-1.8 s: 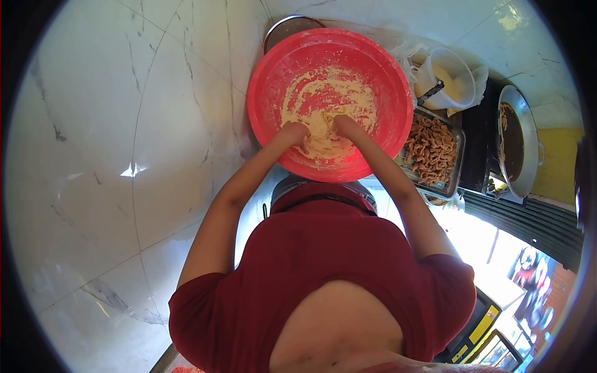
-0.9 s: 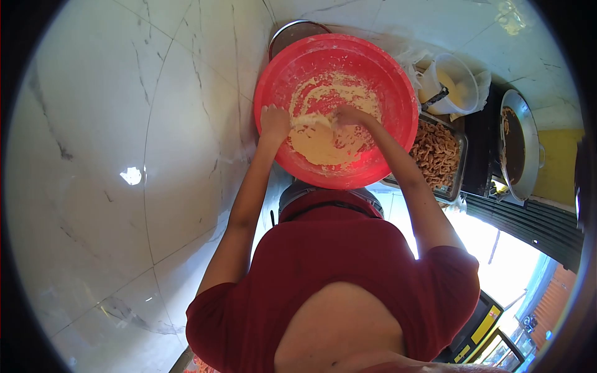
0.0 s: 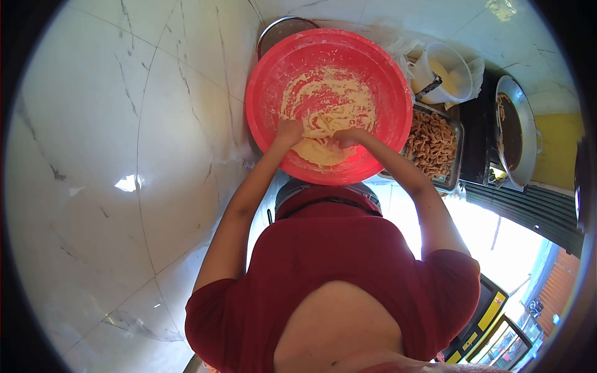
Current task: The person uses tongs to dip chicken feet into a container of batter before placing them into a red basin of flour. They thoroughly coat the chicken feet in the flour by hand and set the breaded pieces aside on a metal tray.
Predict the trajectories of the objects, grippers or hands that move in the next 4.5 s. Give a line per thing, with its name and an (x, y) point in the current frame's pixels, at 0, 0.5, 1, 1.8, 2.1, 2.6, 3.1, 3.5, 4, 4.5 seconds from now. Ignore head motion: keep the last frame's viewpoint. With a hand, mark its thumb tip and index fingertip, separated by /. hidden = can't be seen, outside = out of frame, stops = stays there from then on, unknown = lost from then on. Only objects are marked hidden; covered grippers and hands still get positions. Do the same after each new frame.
bunch of flour-coated chicken feet: (315, 132) (316, 127) (334, 126) (314, 128) (331, 123) (319, 127) (281, 127) stops
left hand: (301, 138)/(299, 134) (299, 127)/(298, 126) (332, 159)/(328, 150) (302, 133)/(296, 129) (311, 148)/(311, 142) (315, 129)/(312, 125) (279, 129)/(276, 123) stops
right hand: (340, 148)/(325, 149) (335, 144)/(334, 139) (352, 134)/(349, 129) (336, 141)/(334, 137) (351, 131)/(351, 127) (337, 146)/(333, 142) (314, 157)/(315, 150) (316, 148)/(313, 137) (318, 128)/(318, 124) (312, 126)/(312, 123)

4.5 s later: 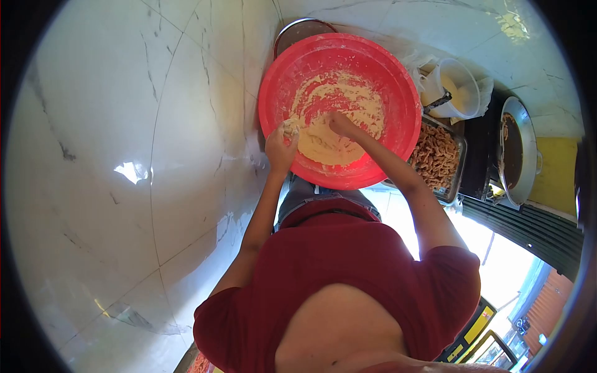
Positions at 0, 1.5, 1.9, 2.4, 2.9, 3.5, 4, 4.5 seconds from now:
bunch of flour-coated chicken feet: (295, 125) (294, 127) (293, 127) (354, 125) (373, 124) stops
left hand: (294, 130)/(290, 122) (295, 131)/(290, 124) (295, 131)/(289, 124) (323, 148)/(327, 135) (330, 159)/(329, 150) (326, 164)/(328, 154) (328, 159)/(334, 143) (332, 151)/(332, 138)
right hand: (322, 128)/(322, 125) (322, 147)/(323, 147) (315, 161)/(318, 152) (369, 127)/(368, 125) (377, 126)/(376, 122) (374, 127)/(374, 123) stops

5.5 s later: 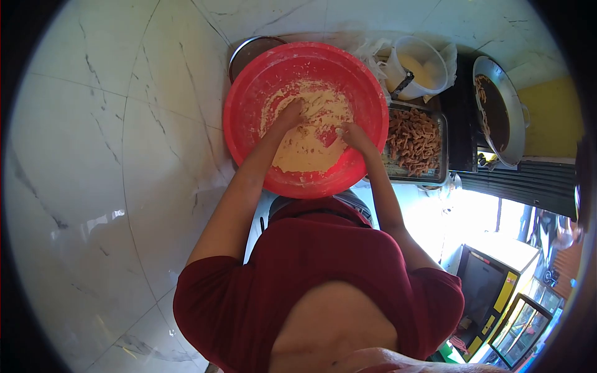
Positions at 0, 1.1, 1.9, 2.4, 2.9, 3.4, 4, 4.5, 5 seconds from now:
bunch of flour-coated chicken feet: (338, 131) (323, 137) (263, 161) (261, 161) (262, 161) (262, 159) (270, 157) (263, 160) (263, 160)
left hand: (304, 119)/(303, 103) (306, 169)/(304, 159) (261, 162)/(257, 157) stops
right hand: (338, 131)/(337, 127) (327, 138)/(324, 135) (297, 179)/(299, 166) (295, 123)/(297, 119) (292, 171)/(287, 161) (290, 160)/(290, 142) (302, 129)/(303, 124) (299, 163)/(299, 163) (296, 153)/(289, 143)

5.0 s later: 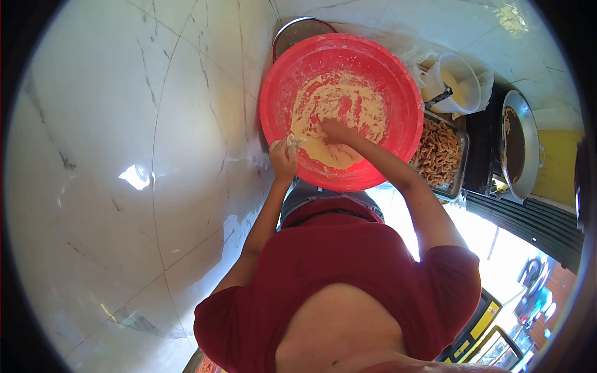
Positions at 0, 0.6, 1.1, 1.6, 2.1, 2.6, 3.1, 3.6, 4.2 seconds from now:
bunch of flour-coated chicken feet: (297, 141) (297, 142) (300, 136) (306, 125) (306, 124) (305, 124) (306, 125) (305, 125) (375, 117)
left hand: (291, 141)/(294, 140) (293, 141)/(294, 139) (298, 135)/(299, 135) (305, 120)/(303, 121) (302, 122)/(302, 123) (302, 121)/(302, 124) (300, 123)/(299, 126) (300, 123)/(301, 123) (329, 145)/(324, 123)
right hand: (324, 140)/(319, 129) (338, 151)/(338, 146) (340, 133)/(339, 125) (327, 161)/(323, 141) (330, 145)/(327, 137) (325, 144)/(331, 149) (328, 161)/(322, 141) (336, 164)/(337, 159) (377, 117)/(376, 115)

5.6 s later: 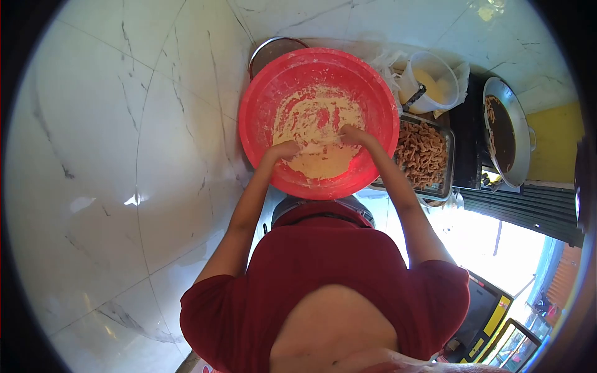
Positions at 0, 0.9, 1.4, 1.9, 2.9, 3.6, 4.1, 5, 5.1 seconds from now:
bunch of flour-coated chicken feet: (322, 141) (298, 119) (299, 143) (271, 148) (327, 133) (286, 149) (275, 147) stops
left hand: (302, 148)/(298, 155) (300, 135)/(301, 135) (299, 145)/(294, 135) (276, 152)/(269, 143) (320, 151)/(323, 141) (289, 149)/(286, 143) (277, 149)/(272, 142) stops
right hand: (341, 140)/(340, 141) (336, 136)/(335, 127) (326, 137)/(325, 135) (305, 158)/(305, 154) (331, 130)/(323, 126) (331, 142)/(327, 143) (313, 160)/(311, 160) (316, 168)/(315, 166) (318, 164)/(315, 163)

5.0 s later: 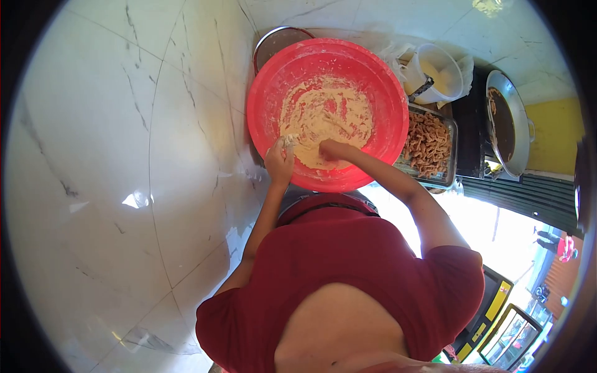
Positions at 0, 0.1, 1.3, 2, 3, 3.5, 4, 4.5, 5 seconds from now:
bunch of flour-coated chicken feet: (290, 141) (291, 140) (329, 117) (333, 122) (328, 123) (314, 112) (313, 116) (300, 116) (272, 132)
left hand: (290, 145)/(283, 137) (290, 144)/(285, 137) (324, 130)/(325, 127) (328, 135)/(329, 133) (322, 130)/(326, 128) (313, 119)/(314, 113) (310, 119)/(313, 113) (292, 114)/(290, 104) (279, 134)/(275, 125)
right hand: (325, 159)/(323, 157) (327, 156)/(324, 155) (332, 120)/(327, 116) (332, 120)/(327, 116) (334, 118)/(329, 113) (327, 134)/(324, 122) (322, 136)/(317, 133) (321, 130)/(315, 130) (339, 97)/(338, 92)

